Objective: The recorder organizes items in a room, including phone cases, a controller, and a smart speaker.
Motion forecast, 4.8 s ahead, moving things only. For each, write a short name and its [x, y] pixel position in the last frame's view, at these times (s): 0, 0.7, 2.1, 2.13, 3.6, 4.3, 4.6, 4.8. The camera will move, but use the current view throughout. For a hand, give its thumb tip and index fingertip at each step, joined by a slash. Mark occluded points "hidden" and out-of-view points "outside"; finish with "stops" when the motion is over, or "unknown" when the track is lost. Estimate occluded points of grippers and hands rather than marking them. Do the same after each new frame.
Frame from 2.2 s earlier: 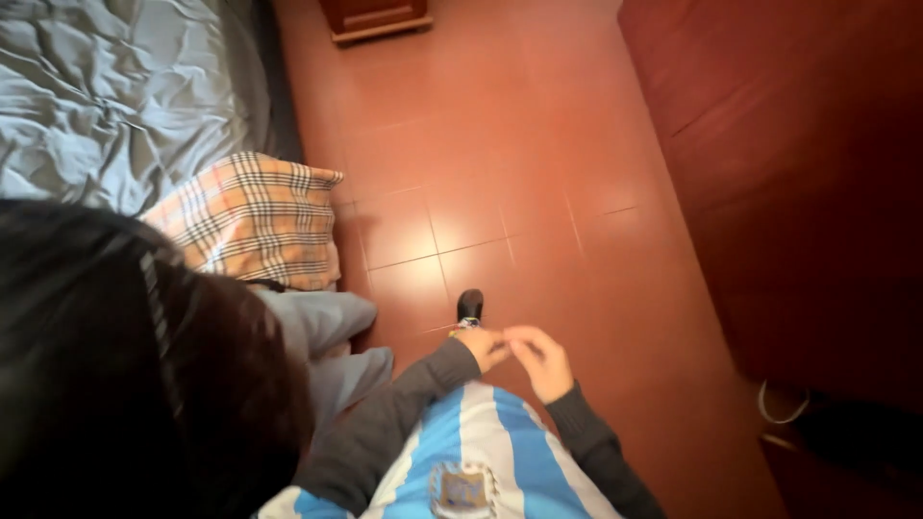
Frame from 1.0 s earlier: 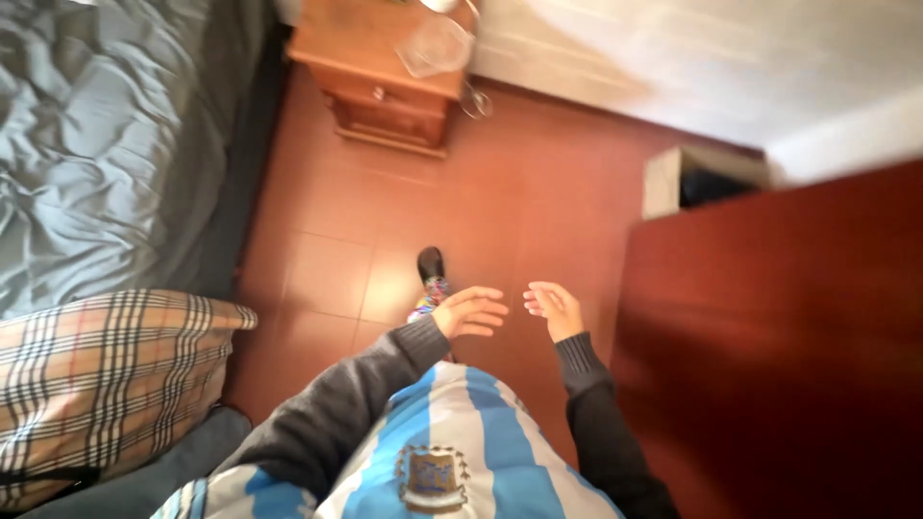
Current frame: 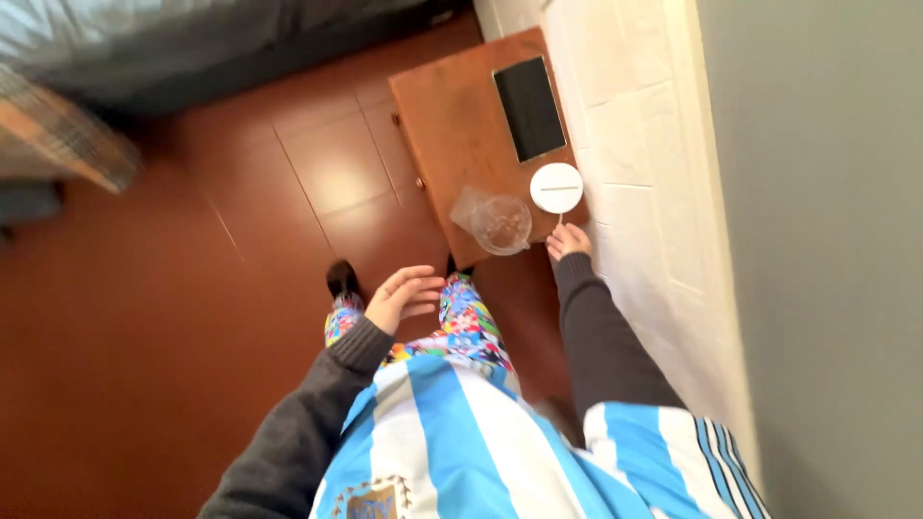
round white lamp base with cord: [557, 187] [553, 182] [555, 292] [550, 305] [345, 468] [361, 465] [358, 465] [354, 458]
left hand: [417, 283]/[431, 273] [455, 310]/[463, 300] [514, 328]/[500, 301] [516, 330]/[500, 301] [329, 448]/[330, 419] [298, 446]/[324, 407] [289, 462]/[312, 414] [344, 459]/[369, 426]
right hand: [558, 229]/[566, 227] [554, 187]/[567, 202] [573, 295]/[565, 270] [568, 304]/[560, 277] [364, 458]/[351, 410] [381, 448]/[369, 405] [380, 447]/[374, 399] [379, 438]/[376, 390]

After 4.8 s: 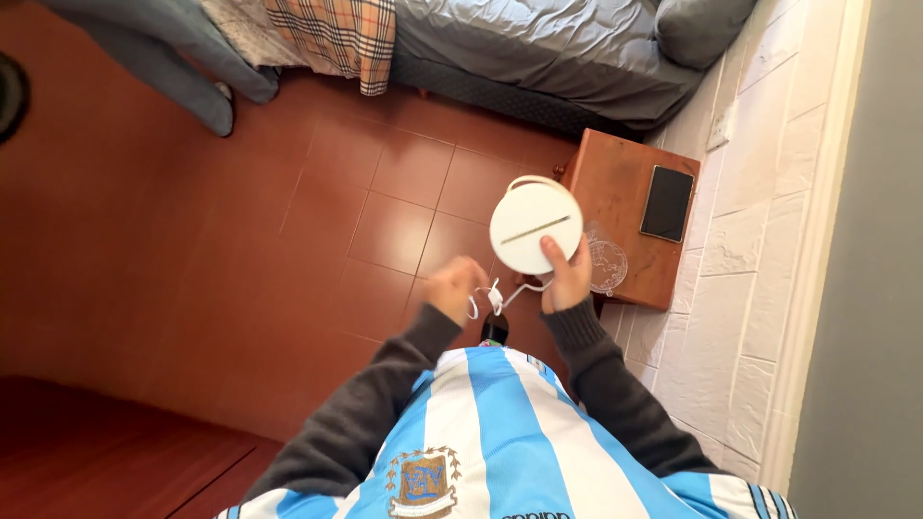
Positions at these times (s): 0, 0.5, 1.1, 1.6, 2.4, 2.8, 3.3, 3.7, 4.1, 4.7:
round white lamp base with cord: [535, 228] [538, 241] [499, 283] [471, 306] [474, 270] [471, 265] [483, 260] [486, 255] [514, 213] [532, 229]
left hand: [477, 266]/[489, 274] [461, 245]/[475, 225] [497, 278]/[485, 251] [475, 308]/[462, 276] [467, 261]/[463, 237] [465, 258]/[459, 231] [474, 253]/[465, 227] [474, 244]/[466, 219] [529, 324]/[538, 303] [447, 243]/[454, 214]
right hand: [544, 240]/[554, 219] [553, 256]/[567, 229] [541, 265]/[536, 244] [464, 257]/[464, 262] [520, 238]/[492, 242] [525, 236]/[508, 236] [541, 232]/[514, 219] [500, 251]/[501, 222] [532, 218]/[524, 204] [554, 235]/[556, 218]

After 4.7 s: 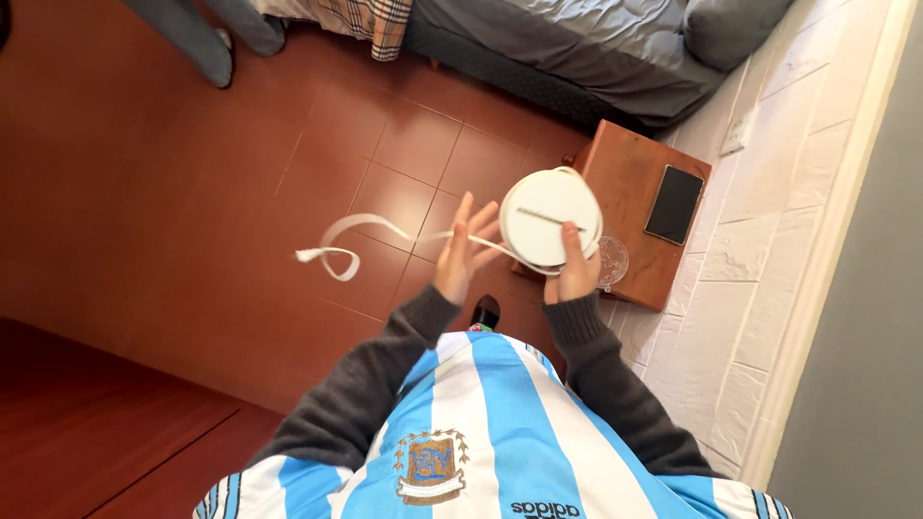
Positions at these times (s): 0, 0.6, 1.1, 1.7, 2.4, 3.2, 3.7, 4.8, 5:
round white lamp base with cord: [551, 218] [506, 266] [497, 299] [463, 259] [473, 213] [486, 214] [496, 214] [525, 231] [503, 255]
left hand: [464, 224]/[470, 195] [506, 258]/[505, 236] [504, 289]/[498, 263] [449, 247]/[453, 229] [444, 210]/[452, 200] [462, 232]/[459, 213] [471, 235]/[472, 213] [437, 212]/[456, 225] [453, 215]/[461, 225]
right hand: [574, 226]/[576, 209] [542, 258]/[525, 250] [508, 223]/[498, 202] [558, 225]/[555, 239] [517, 249]/[503, 252] [516, 232]/[513, 210] [520, 232]/[520, 215] [547, 248]/[553, 230] [531, 264]/[534, 241]

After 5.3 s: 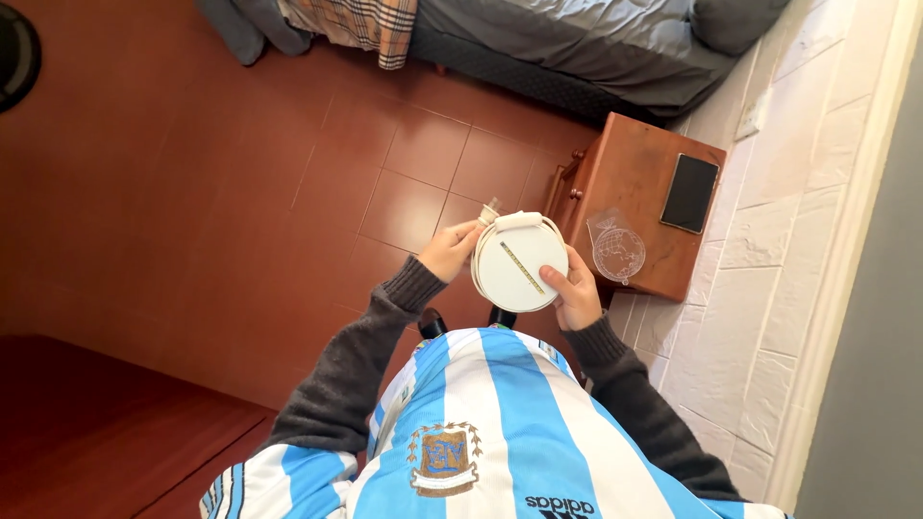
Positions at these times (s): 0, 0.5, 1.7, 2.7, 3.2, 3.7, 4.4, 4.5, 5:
round white lamp base with cord: [521, 265] [529, 280] [658, 284] [671, 274] [670, 266] stops
clear engraved acrylic lamp plate: [617, 248] [617, 248] [617, 248] [617, 248] [617, 248] [608, 253] [707, 259] stops
left hand: [481, 230]/[493, 228] [518, 262]/[517, 246] [653, 276]/[654, 267] [664, 260]/[665, 252] [616, 218]/[623, 211] [575, 239]/[578, 233] [623, 297]/[645, 283] stops
right hand: [547, 269]/[546, 243] [550, 287]/[551, 264] [651, 311]/[647, 309] [653, 310]/[645, 313] [610, 307]/[605, 310] [613, 284]/[611, 286] [715, 278]/[718, 275] stops

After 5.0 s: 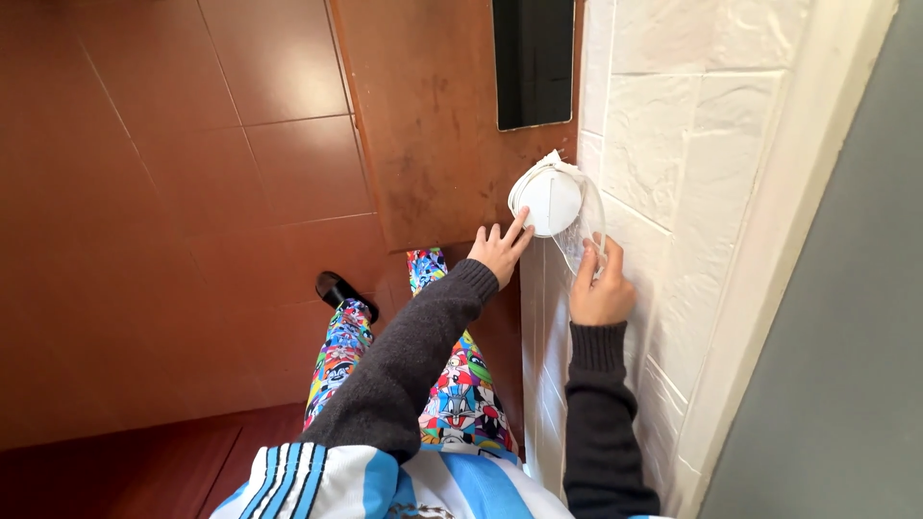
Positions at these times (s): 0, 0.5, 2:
clear engraved acrylic lamp plate: [577, 225] [577, 244] [581, 227]
left hand: [505, 259]/[530, 224] [494, 277]/[512, 245] [297, 325]/[303, 313]
right hand: [592, 249]/[600, 237] [586, 254]/[594, 235] [612, 244]/[652, 216]

